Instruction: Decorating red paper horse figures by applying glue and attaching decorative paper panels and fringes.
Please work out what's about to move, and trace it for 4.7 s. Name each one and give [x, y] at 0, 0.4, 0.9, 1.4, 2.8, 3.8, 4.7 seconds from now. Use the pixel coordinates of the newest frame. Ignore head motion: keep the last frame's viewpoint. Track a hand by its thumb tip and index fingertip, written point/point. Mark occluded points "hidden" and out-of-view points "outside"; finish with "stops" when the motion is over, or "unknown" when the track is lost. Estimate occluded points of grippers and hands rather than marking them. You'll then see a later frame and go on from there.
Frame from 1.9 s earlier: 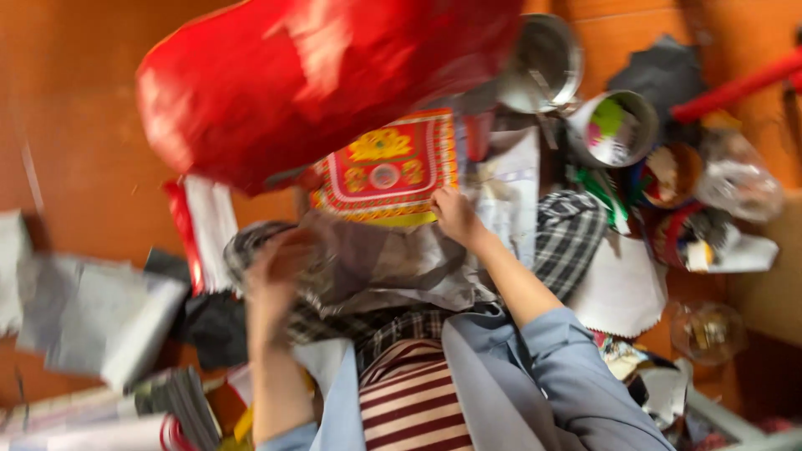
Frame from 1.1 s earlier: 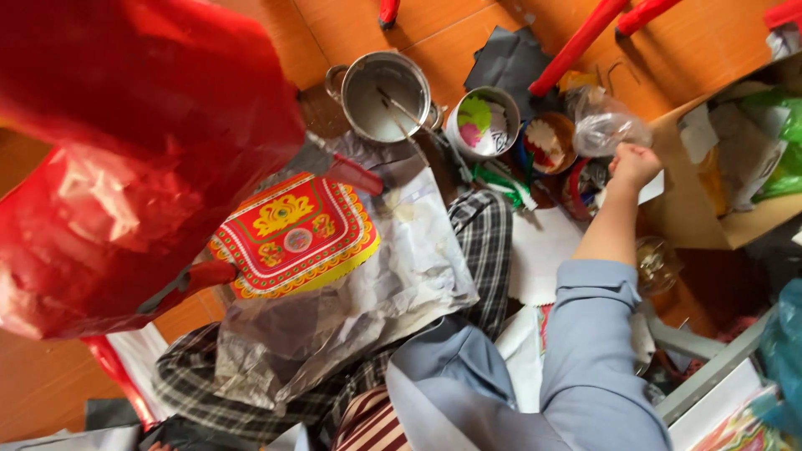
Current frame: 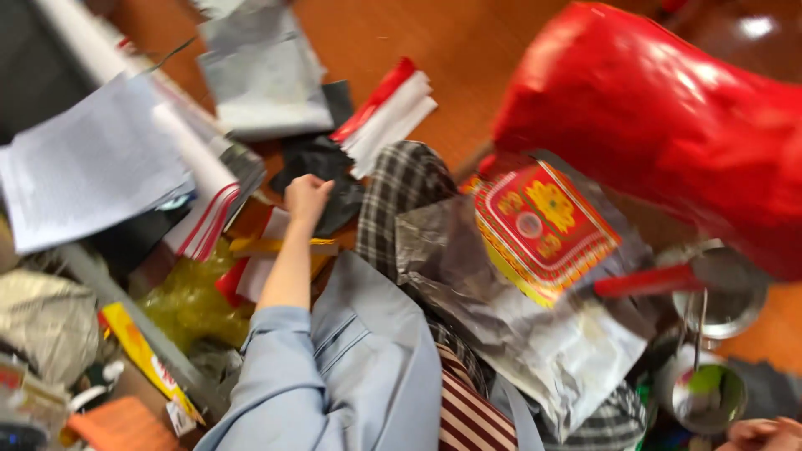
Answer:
white paper fringe strip: hidden hidden hidden hidden [411, 115] [598, 243] outside
left hand: [331, 183]/[325, 191] [326, 212]/[336, 212] [395, 126]/[397, 124] [435, 117]/[430, 100] [438, 101]/[439, 101] [801, 307]/outside unknown
right hand: [787, 417]/[783, 427] [528, 327]/[521, 296] [422, 292]/[422, 281] [412, 291]/[411, 285] [410, 282]/[411, 276] outside unknown

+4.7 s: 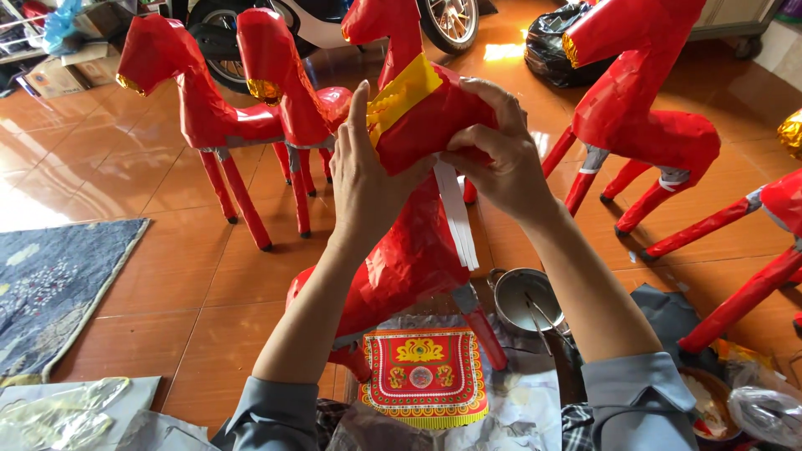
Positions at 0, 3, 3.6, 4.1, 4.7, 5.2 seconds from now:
small decorative paper cutout: hidden hidden [543, 296] [498, 302] [514, 291] [457, 301]
left hand: [435, 157]/[364, 88] [336, 398]/[333, 410] [332, 398]/[331, 412] [331, 396]/[330, 413] [330, 391]/[335, 404] [458, 325]/[457, 304]
right hand: [440, 153]/[450, 144] [647, 355]/[641, 356] [556, 296]/[550, 290] [495, 306]/[499, 310] [525, 295]/[518, 289] [452, 324]/[452, 304]

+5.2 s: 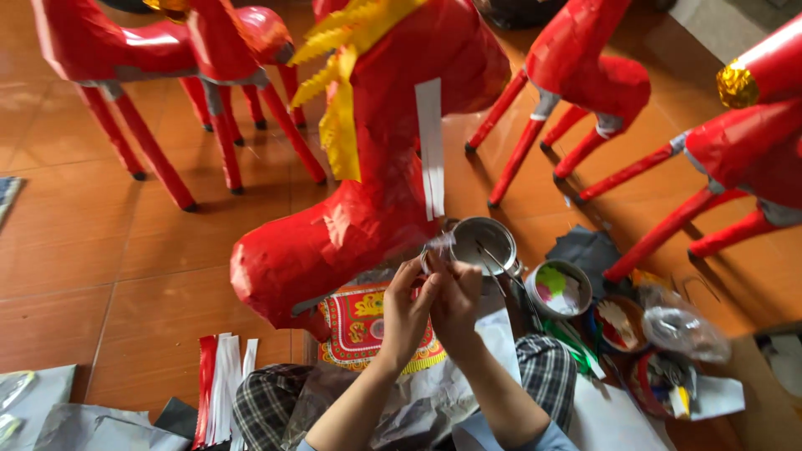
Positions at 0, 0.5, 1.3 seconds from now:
small decorative paper cutout: [436, 252] [411, 255] [423, 92]
left hand: [438, 275]/[435, 255] [404, 254]/[401, 255] [410, 88]/outside
right hand: [433, 275]/[431, 255] [424, 252]/[422, 239] [449, 81]/[467, 78]

